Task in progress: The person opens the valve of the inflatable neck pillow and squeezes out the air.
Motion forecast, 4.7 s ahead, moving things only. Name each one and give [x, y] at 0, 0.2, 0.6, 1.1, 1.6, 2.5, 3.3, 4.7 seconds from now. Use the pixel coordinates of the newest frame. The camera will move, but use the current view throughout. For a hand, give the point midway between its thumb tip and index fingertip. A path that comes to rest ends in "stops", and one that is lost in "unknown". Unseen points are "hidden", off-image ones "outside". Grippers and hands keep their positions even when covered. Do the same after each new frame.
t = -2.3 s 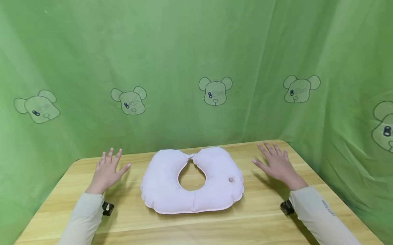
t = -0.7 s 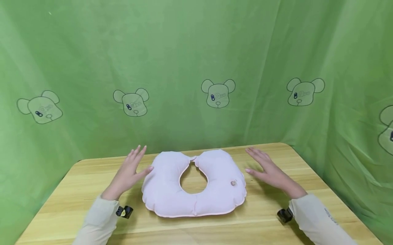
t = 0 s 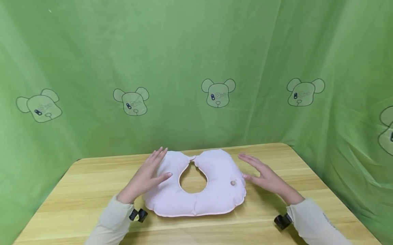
pink inflatable neck pillow: [193, 200] [193, 200] [193, 200] [193, 200] [193, 200] [177, 192] stops
left hand: [179, 160] [183, 161] [195, 165] [212, 170] [224, 174] [237, 182] stops
right hand: [250, 165] [248, 167] [247, 171] [246, 178] [244, 181] [243, 183] stops

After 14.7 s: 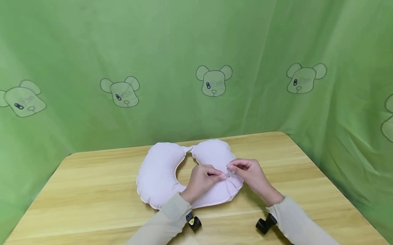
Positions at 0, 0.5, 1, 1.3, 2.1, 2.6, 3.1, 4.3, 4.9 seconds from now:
right hand: [238, 166] [236, 174] [236, 175] [237, 174] [236, 177] [235, 178] stops

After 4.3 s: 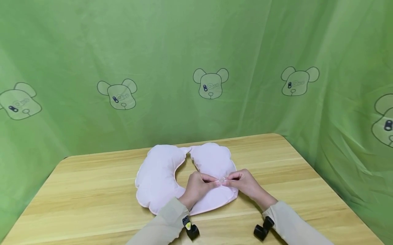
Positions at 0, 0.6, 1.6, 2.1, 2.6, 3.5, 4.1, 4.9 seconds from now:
pink inflatable neck pillow: [174, 191] [174, 191] [175, 192] [175, 192] [175, 192] [187, 198] stops
left hand: [228, 182] [228, 182] [228, 184] [227, 182] [227, 181] [192, 163] [171, 154] [177, 159]

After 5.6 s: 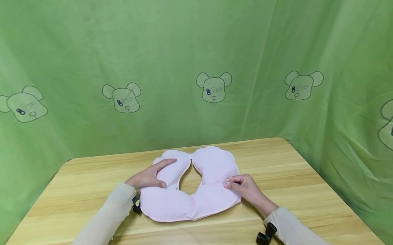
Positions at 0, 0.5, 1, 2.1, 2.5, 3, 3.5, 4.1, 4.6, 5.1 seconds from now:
left hand: [182, 172] [182, 174] [183, 177] [183, 178] [183, 179] stops

